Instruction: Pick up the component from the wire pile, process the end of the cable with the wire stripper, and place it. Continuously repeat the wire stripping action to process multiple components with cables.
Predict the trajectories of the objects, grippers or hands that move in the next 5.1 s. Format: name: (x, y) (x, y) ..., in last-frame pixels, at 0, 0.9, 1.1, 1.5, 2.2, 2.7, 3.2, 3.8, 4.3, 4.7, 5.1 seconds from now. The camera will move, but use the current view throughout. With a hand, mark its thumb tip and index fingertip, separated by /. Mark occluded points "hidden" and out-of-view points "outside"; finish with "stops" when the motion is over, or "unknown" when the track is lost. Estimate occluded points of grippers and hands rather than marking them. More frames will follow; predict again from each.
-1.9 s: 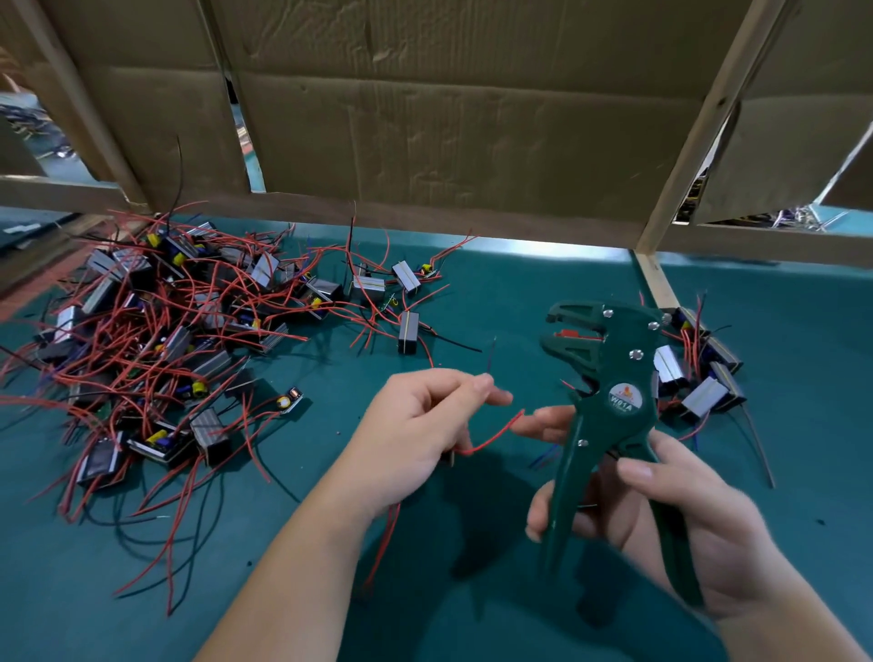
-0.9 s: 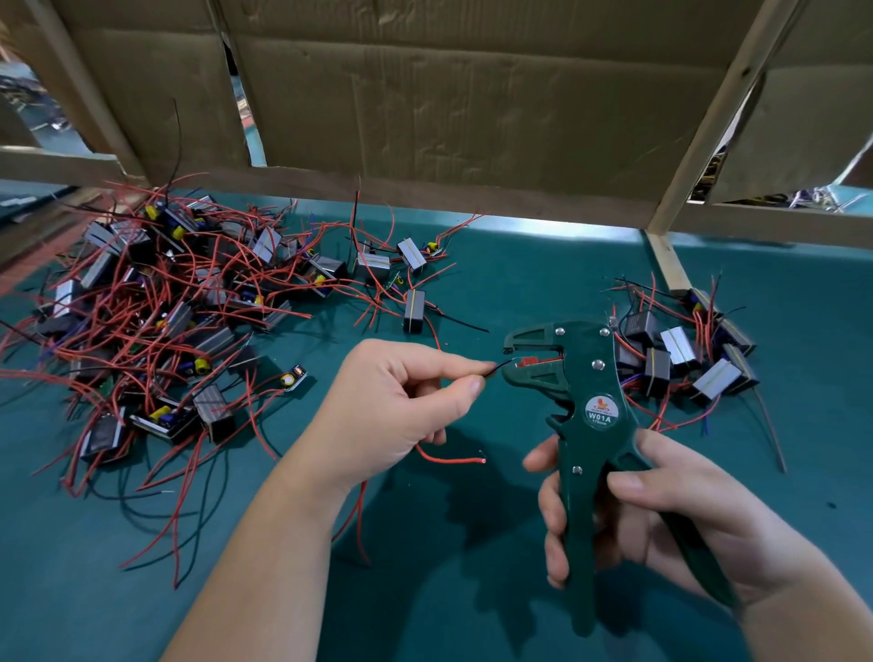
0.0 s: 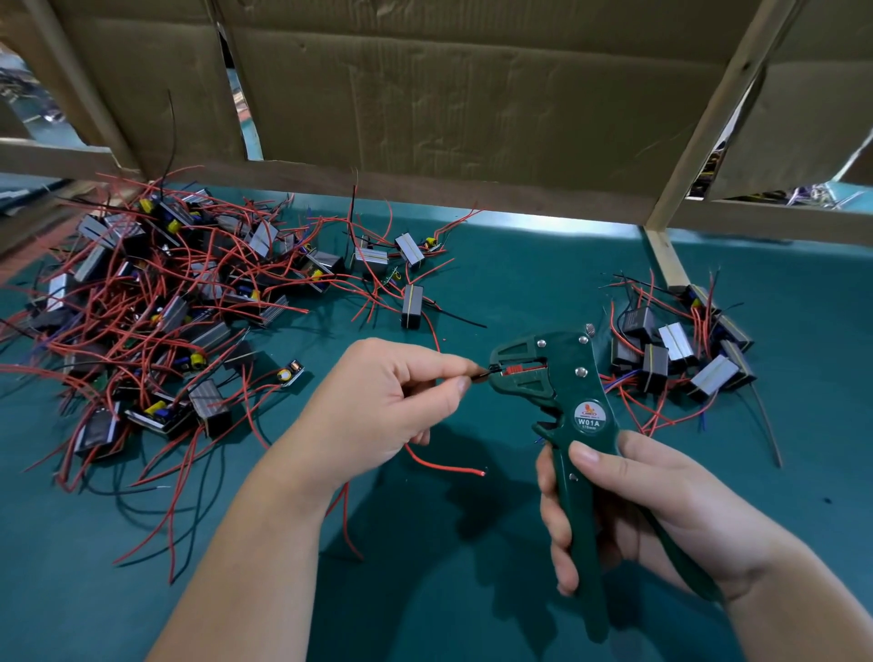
green wire stripper: (581, 431) (580, 433) (577, 431) (569, 416) hidden hidden hidden (586, 424) (581, 429) (572, 430) (565, 430)
small black module with red and black wires: (394, 437) (395, 439) (396, 439) (413, 435) hidden hidden hidden (423, 418) (429, 428) (424, 430) (420, 433)
left hand: (463, 384)/(491, 381) (456, 384)/(486, 379) (457, 384)/(485, 380) (478, 382)/(462, 379) unknown
right hand: (567, 463)/(538, 487) (571, 468)/(538, 487) (562, 461)/(533, 489) (546, 399)/(533, 465) unknown

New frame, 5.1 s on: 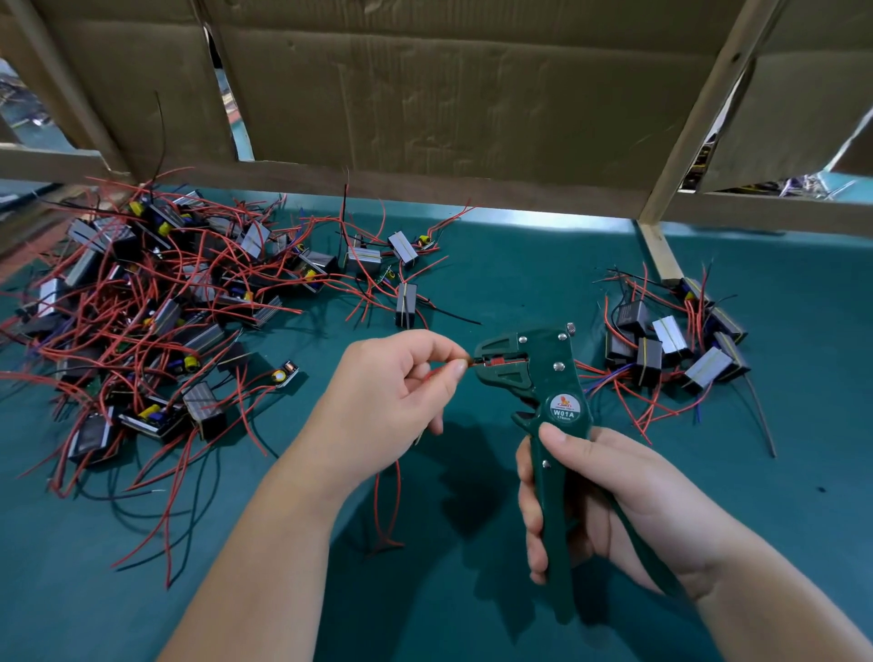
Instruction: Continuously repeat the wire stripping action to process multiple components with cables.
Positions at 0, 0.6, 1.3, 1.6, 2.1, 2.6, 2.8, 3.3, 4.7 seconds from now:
green wire stripper: (558, 424) (610, 386) (637, 361) (630, 365) (627, 384) (610, 381) (595, 366) (640, 360) (622, 364)
small black module with red and black wires: (412, 431) (394, 420) (407, 449) (441, 395) (546, 356) (663, 312) (663, 312) hidden hidden
small black module with red and black wires: (405, 303) (405, 303) (405, 303) (405, 303) (405, 303) (405, 303) (405, 303) (405, 303) (424, 350)
left hand: (457, 365)/(466, 370) (434, 354)/(438, 362) (474, 383)/(472, 395) (445, 335)/(457, 329) (618, 266)/(621, 243) (403, 287)/(377, 270) (425, 306)/(409, 301) (578, 369)/(587, 362) (399, 348)/(429, 324)
right hand: (533, 439)/(518, 481) (598, 386)/(550, 413) (608, 383)/(555, 353) (630, 407)/(541, 368) (614, 417)/(523, 382) (615, 434)/(512, 385) (577, 410)/(512, 365) (649, 412)/(542, 362) (648, 419)/(535, 363)

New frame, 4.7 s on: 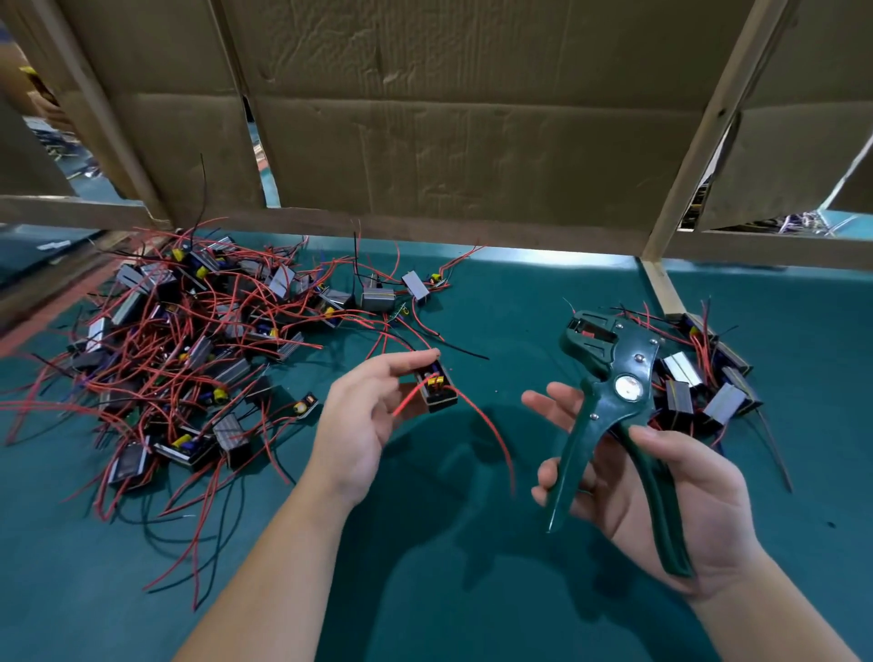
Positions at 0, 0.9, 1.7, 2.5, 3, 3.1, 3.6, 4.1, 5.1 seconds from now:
green wire stripper: (617, 400) (583, 413) (595, 411) (589, 428) (583, 437) (582, 438) (576, 447) (575, 453) (629, 412)
small black module with red and black wires: (435, 385) (447, 456) (469, 427) (423, 429) (425, 424) (427, 422) (429, 430) (422, 433) (399, 437)
left hand: (412, 383)/(440, 360) (502, 444)/(510, 440) (479, 365)/(485, 380) (469, 379)/(494, 356) (470, 371)/(490, 370) (481, 377)/(494, 372) (487, 381)/(492, 384) (483, 384)/(492, 398) (421, 372)/(424, 368)
right hand: (640, 452)/(539, 398) (580, 461)/(504, 412) (586, 462)/(515, 406) (602, 476)/(510, 450) unknown

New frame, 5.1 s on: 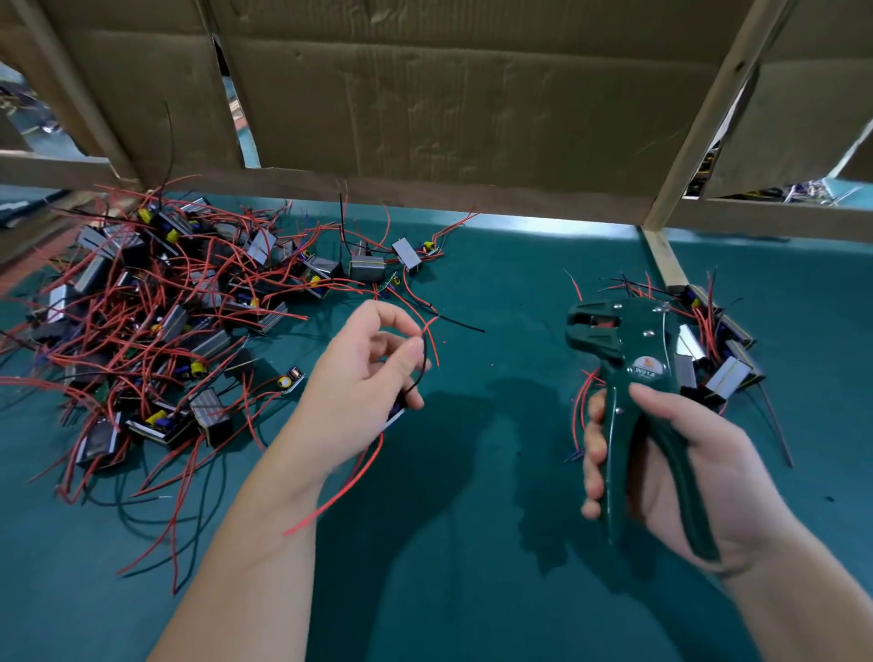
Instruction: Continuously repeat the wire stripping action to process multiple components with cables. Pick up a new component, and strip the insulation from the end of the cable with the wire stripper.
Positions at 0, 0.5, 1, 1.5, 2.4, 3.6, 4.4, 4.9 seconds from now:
green wire stripper: (640, 386) (586, 409) (556, 432) (565, 426) (571, 433) (608, 394) (609, 382) (660, 384)
small black module with red and black wires: (391, 412) (417, 418) (408, 385) (424, 394) (414, 392) (381, 378) (436, 442) (507, 372)
left hand: (415, 344)/(418, 339) (443, 351)/(461, 392) (445, 321)/(435, 363) (470, 330)/(470, 358) (472, 352)/(472, 365) (408, 332)/(413, 349) (493, 400)/(493, 412) (522, 295)/(534, 308)
right hand: (631, 398)/(583, 419) (591, 455)/(521, 445) (554, 491)/(490, 470) (570, 427)/(500, 472) (565, 443)/(509, 485) (599, 399)/(549, 423) (576, 426)/(521, 375) (650, 420)/(547, 376)

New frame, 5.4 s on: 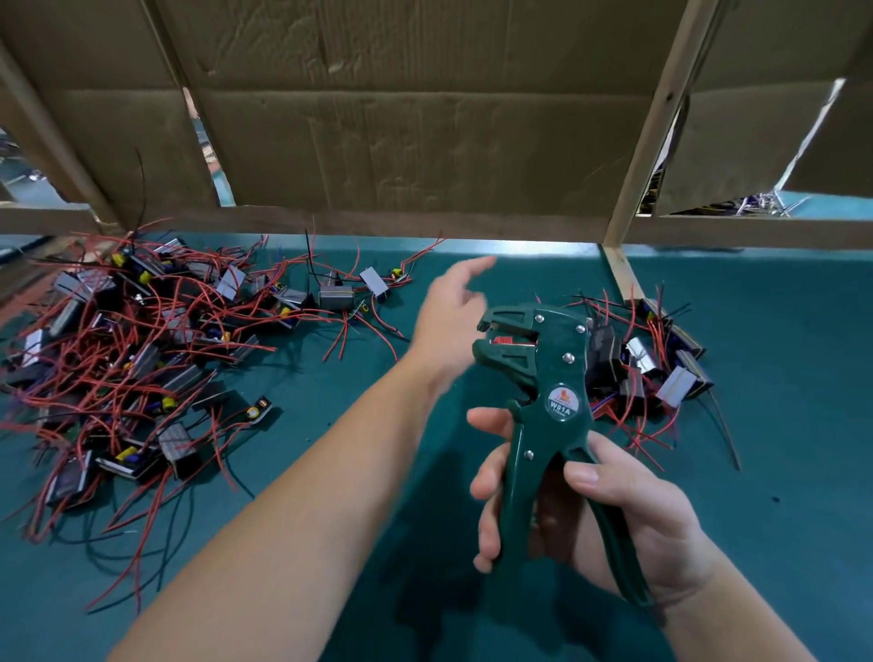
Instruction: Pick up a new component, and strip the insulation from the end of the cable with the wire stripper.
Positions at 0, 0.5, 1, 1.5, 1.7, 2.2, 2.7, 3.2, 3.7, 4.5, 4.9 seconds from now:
green wire stripper: (554, 415) (535, 418) (532, 417) (533, 415) (536, 412) (549, 400) (556, 393) (563, 390) (549, 397) (568, 391) (516, 428)
small black module with red and black wires: (229, 283) (229, 283) (273, 263) (326, 238) (356, 239) (433, 354) (436, 376) (441, 389) (419, 416) (398, 403) (377, 404)
left hand: (479, 303)/(500, 279) (263, 353)/(265, 314) (237, 293)/(223, 315) (290, 224)/(304, 237) (322, 250)/(354, 246) (401, 357)/(406, 362) (419, 363)/(420, 364) (410, 364)/(410, 381) (417, 436)/(418, 339) (413, 361)/(422, 396) (434, 376)/(441, 401)
right hand: (535, 460)/(462, 420) (521, 468)/(453, 416) (514, 463)/(452, 416) (520, 465)/(454, 414) (523, 459)/(456, 409) (552, 451)/(470, 393) (561, 440)/(482, 383) (562, 433)/(479, 390) (550, 445)/(473, 404) (568, 431)/(494, 404) (524, 460)/(452, 456)

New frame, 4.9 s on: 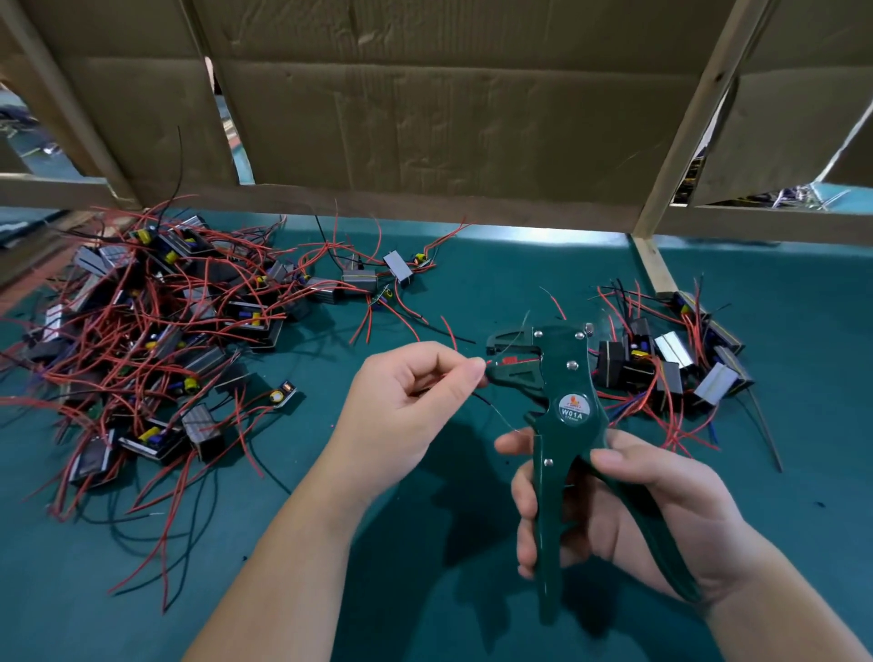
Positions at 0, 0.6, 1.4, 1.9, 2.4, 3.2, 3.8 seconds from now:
green wire stripper: (566, 422) (553, 439) (547, 429) (568, 407) (529, 426) (546, 436) (535, 440)
small black module with red and black wires: (419, 392) (411, 395) (411, 402) (389, 378) (391, 373) (400, 378) (388, 384)
left hand: (473, 364)/(481, 391) (461, 375)/(451, 401) (445, 377)/(450, 399) (426, 347)/(426, 354) (432, 338)/(440, 358) (462, 357)/(458, 371) (452, 364)/(443, 387)
right hand: (580, 457)/(492, 448) (544, 453)/(483, 462) (492, 443)/(510, 479) (574, 452)/(509, 445) (533, 471)/(463, 459) (532, 473)/(482, 475) (532, 454)/(482, 488)

